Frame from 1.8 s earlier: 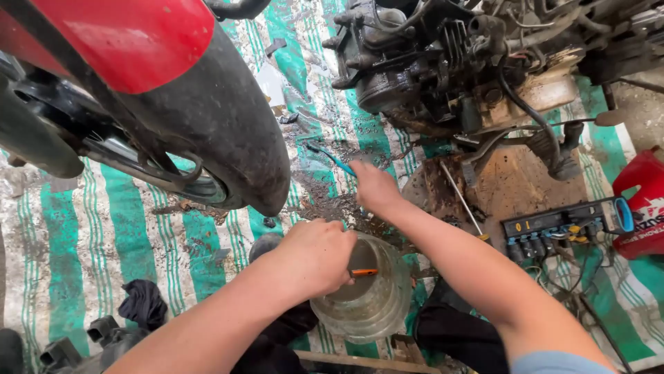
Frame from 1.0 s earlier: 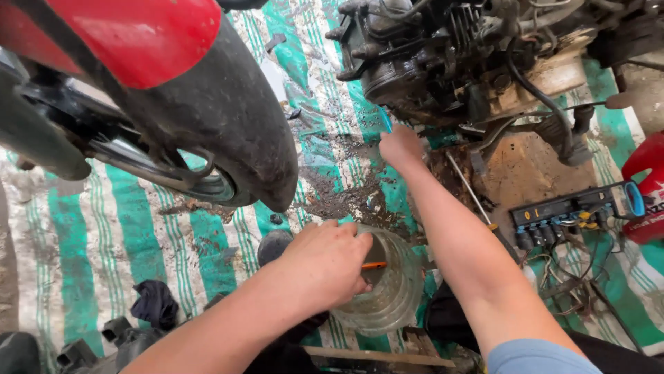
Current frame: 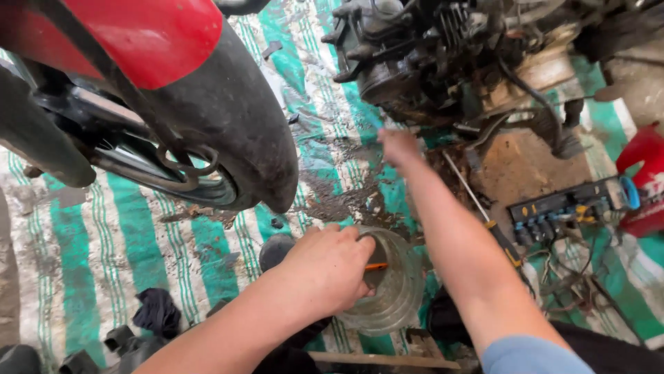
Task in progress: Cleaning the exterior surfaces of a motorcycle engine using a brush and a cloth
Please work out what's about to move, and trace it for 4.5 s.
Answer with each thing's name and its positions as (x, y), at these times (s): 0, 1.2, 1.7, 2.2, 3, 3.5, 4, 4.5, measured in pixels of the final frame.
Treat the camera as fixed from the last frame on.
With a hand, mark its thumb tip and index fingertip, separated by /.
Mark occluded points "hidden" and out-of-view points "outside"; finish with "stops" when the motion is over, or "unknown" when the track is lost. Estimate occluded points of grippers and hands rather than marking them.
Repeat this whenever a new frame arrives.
teal and black toothbrush: (381, 127) (383, 135) (361, 147) (380, 172) (370, 153) (339, 178) (336, 170) (410, 144)
right hand: (380, 130)/(377, 142) (388, 135)/(388, 151) (373, 156)/(381, 170) (397, 183)/(407, 207) (379, 171)/(384, 172) (352, 179)/(355, 182) (353, 176)/(361, 178) (410, 156)/(421, 172)

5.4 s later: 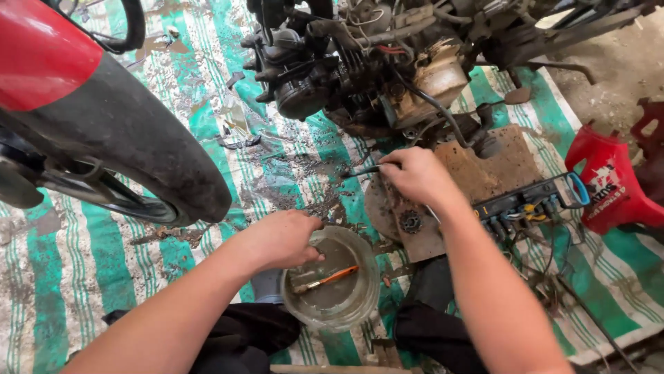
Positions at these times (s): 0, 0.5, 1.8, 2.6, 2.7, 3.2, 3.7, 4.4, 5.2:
teal and black toothbrush: (376, 168) (386, 168) (348, 154) (361, 143) (359, 137) (355, 104) (372, 117) (377, 86) (369, 79)
left hand: (319, 258)/(314, 234) (318, 230)/(309, 214) (311, 241)/(300, 225) (307, 237)/(298, 216) (309, 239)/(300, 218) (316, 236)/(304, 219) (311, 233)/(302, 215) (313, 236)/(304, 217) (320, 223)/(308, 209)
right hand: (386, 168)/(382, 165) (391, 159)/(382, 159) (356, 186)/(351, 158) (362, 174)/(362, 154) (361, 171)/(363, 150) (358, 153)/(356, 123) (370, 148)/(361, 118) (389, 130)/(382, 100) (378, 121)/(372, 89)

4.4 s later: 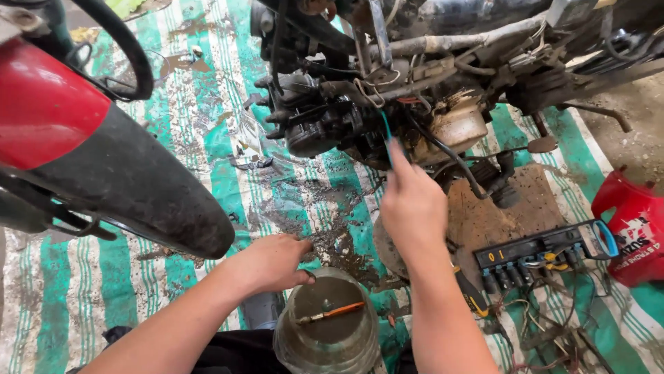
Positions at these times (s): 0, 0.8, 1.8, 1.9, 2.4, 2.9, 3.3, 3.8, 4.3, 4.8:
teal and black toothbrush: (388, 131) (380, 121) (389, 147) (392, 131) (428, 237) (387, 152) (371, 141) (366, 134) (379, 124) (423, 240)
left hand: (312, 278)/(305, 255) (321, 264)/(310, 246) (312, 279)/(306, 252) (320, 280)/(314, 249) (310, 284)/(308, 249) (328, 283)/(325, 250) (305, 289)/(301, 258) (303, 296)/(301, 259) (294, 299)/(293, 264) (291, 304)/(283, 274)
right hand: (398, 177)/(392, 144) (387, 166)/(382, 131) (413, 186)/(400, 159) (406, 172)/(399, 142) (491, 284)/(447, 239) (388, 174)/(388, 140) (359, 169)/(356, 129) (355, 164)/(354, 130) (395, 153)/(380, 122) (451, 253)/(423, 242)

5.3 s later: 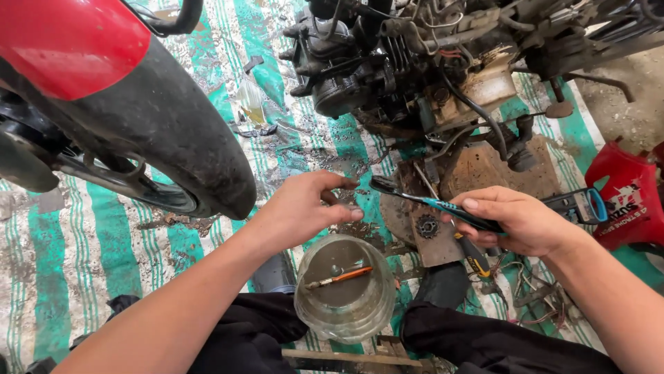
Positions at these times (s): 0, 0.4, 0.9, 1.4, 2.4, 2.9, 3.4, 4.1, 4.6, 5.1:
teal and black toothbrush: (436, 205) (413, 212) (410, 220) (414, 215) (411, 208) (420, 209) (425, 209) (438, 211) (421, 208) (412, 226)
left hand: (362, 213)/(357, 187) (362, 210)/(346, 184) (365, 217)/(371, 204) (372, 207)/(375, 195) (346, 177)/(349, 176) (350, 197)/(341, 190) (340, 190)/(342, 183) (317, 163)/(309, 174) (364, 208)/(364, 183) (373, 226)/(372, 206)
right hand: (466, 205)/(446, 224) (440, 209)/(426, 232) (442, 220)/(425, 239) (449, 218)/(429, 234) (436, 204)/(422, 228) (442, 209)/(429, 229) (447, 208)/(438, 231) (459, 213)/(470, 240) (445, 208)/(437, 231) (436, 222)/(436, 249)

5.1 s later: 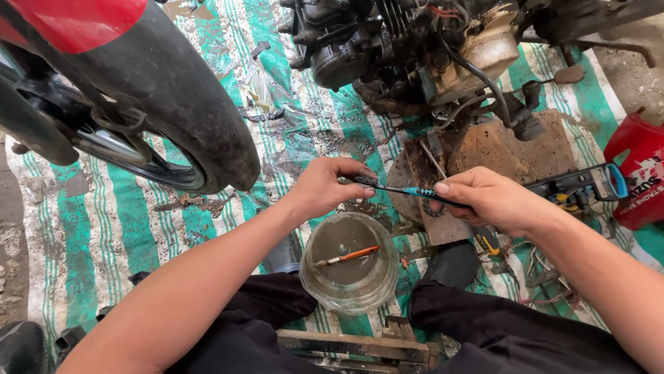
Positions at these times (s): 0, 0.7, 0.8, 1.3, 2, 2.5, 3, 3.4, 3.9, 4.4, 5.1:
teal and black toothbrush: (413, 191) (413, 193) (413, 192) (413, 196) (429, 218) (433, 219) (435, 218) (441, 225) (433, 170) stops
left hand: (373, 191)/(373, 172) (380, 191)/(379, 184) (380, 188)/(380, 182) (387, 186)/(385, 184) (378, 159)/(370, 165) (356, 150)/(351, 146) (325, 125)/(335, 135) (329, 126)/(314, 127) (367, 147)/(375, 148) (381, 164)/(378, 147) (386, 161)/(390, 152)
right hand: (437, 185)/(437, 213) (440, 192)/(433, 218) (441, 191)/(434, 217) (433, 197)/(439, 224) (444, 213)/(449, 227) (451, 214)/(446, 222) (453, 214)/(464, 231) (454, 224)/(489, 234) (452, 169)/(454, 198) (454, 172)/(451, 197) (466, 176)/(467, 203)

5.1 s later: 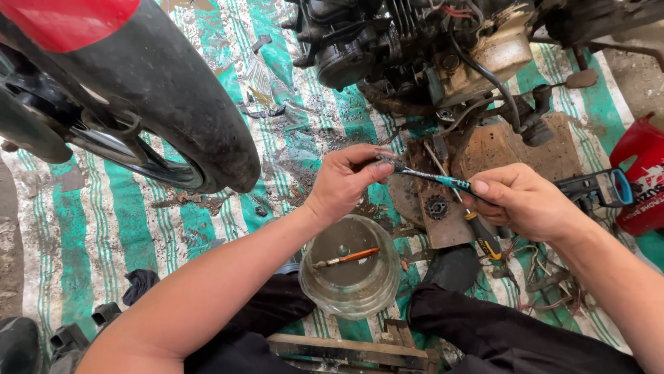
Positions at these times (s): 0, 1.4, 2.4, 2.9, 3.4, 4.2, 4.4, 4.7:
teal and black toothbrush: (441, 180) (430, 192) (442, 210) (453, 184) (395, 171) (448, 215) (449, 196) (471, 196)
left hand: (391, 167)/(395, 158) (372, 147)/(366, 145) (327, 138)/(316, 128) (340, 195)/(353, 192) (329, 222)/(327, 210) (338, 265)/(338, 264) (355, 235)/(354, 238) (346, 227)/(348, 231)
right hand: (473, 184)/(474, 211) (450, 192)/(464, 220) (462, 212)/(477, 235) (472, 198)/(466, 208) (423, 179)/(405, 168) (462, 216)/(480, 219) (478, 195)/(494, 205) (491, 201)/(507, 207)

